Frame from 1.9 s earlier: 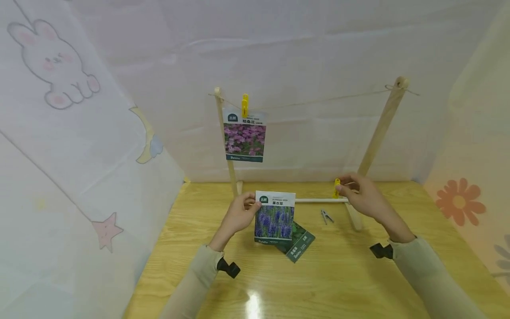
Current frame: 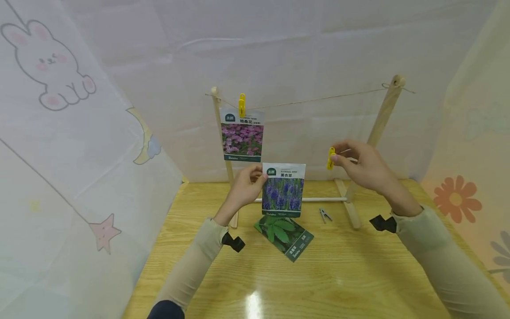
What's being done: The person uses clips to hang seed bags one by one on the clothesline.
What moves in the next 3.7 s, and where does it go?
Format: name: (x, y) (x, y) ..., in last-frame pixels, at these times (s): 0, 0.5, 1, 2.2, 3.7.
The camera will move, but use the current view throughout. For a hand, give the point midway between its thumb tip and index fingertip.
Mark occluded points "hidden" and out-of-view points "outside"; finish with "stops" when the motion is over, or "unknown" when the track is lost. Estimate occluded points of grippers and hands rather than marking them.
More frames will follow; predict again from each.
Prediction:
lavender seed packet: (283, 190) (285, 182) (286, 174) (288, 160) (292, 144)
yellow clothespin: (331, 158) (330, 151) (330, 141) (322, 121) (312, 100)
left hand: (272, 173) (274, 166) (275, 160) (277, 146) (281, 130)
right hand: (337, 153) (337, 146) (336, 137) (330, 114) (320, 90)

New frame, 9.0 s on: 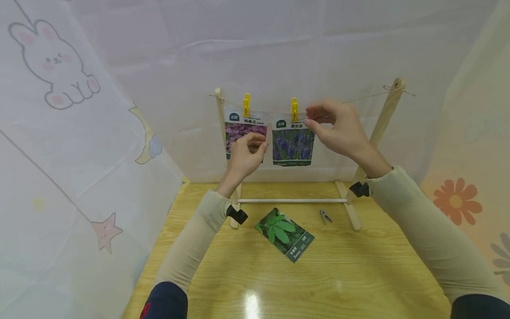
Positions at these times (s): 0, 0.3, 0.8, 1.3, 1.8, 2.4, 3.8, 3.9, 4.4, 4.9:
left hand: (272, 141) (271, 145) (268, 151) (268, 158) (268, 165) (265, 170) (268, 192) (268, 193) (269, 198) (269, 206)
right hand: (312, 116) (315, 123) (326, 133) (331, 146) (334, 159) (335, 171) (337, 192) (337, 193) (337, 198) (335, 206)

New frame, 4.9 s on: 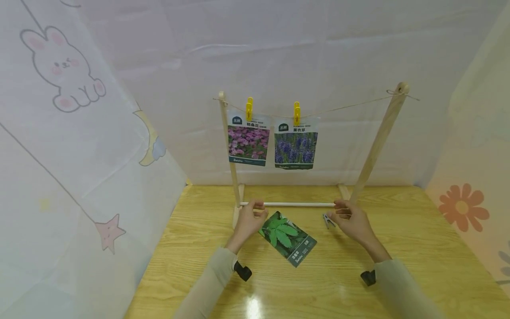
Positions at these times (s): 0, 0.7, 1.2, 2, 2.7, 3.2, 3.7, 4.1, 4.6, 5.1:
left hand: (271, 208) (270, 217) (272, 224) (272, 231) (271, 229) (271, 228) (272, 226) (273, 224) (274, 220) (277, 217)
right hand: (338, 208) (337, 217) (337, 221) (336, 227) (335, 228) (337, 228) (341, 226) (342, 225) (344, 221) (345, 218)

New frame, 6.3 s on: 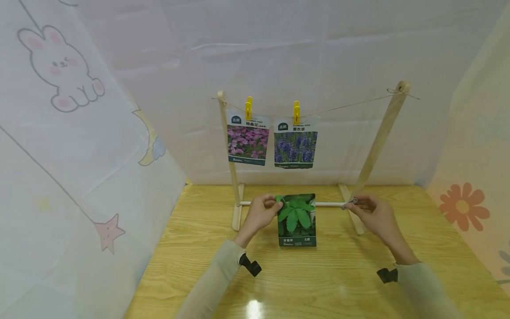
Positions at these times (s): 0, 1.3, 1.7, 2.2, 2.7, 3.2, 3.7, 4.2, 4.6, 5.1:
green leaf seed packet: (296, 220) (312, 212) (318, 206) (317, 200) (318, 194) (327, 190) (332, 185) (338, 180) (339, 173) (340, 168)
gray clothespin: (349, 204) (362, 182) (366, 176) (371, 170) (375, 165) (375, 159) (380, 151) (379, 141) (377, 131) (377, 123)
left hand: (287, 202) (301, 190) (306, 185) (307, 179) (309, 174) (317, 170) (322, 165) (328, 160) (329, 154) (330, 148)
right hand: (358, 203) (370, 179) (374, 173) (379, 167) (383, 162) (385, 156) (388, 149) (390, 138) (389, 125) (388, 115)

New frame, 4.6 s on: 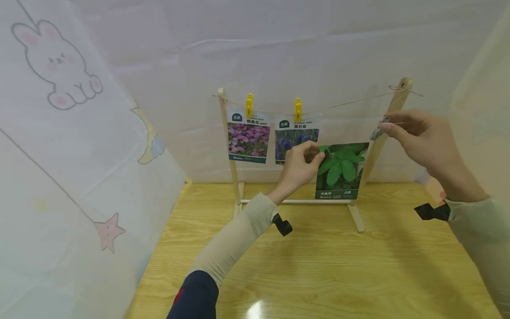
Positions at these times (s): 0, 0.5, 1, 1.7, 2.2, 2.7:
green leaf seed packet: (341, 171) (342, 165) (345, 160) (353, 152) (356, 145) (355, 140)
gray clothespin: (379, 128) (379, 121) (381, 114) (385, 100) (386, 96) (385, 89)
left hand: (331, 152) (332, 145) (334, 139) (342, 131) (345, 123) (343, 119)
right hand: (391, 123) (391, 112) (392, 104) (397, 88) (398, 82) (399, 75)

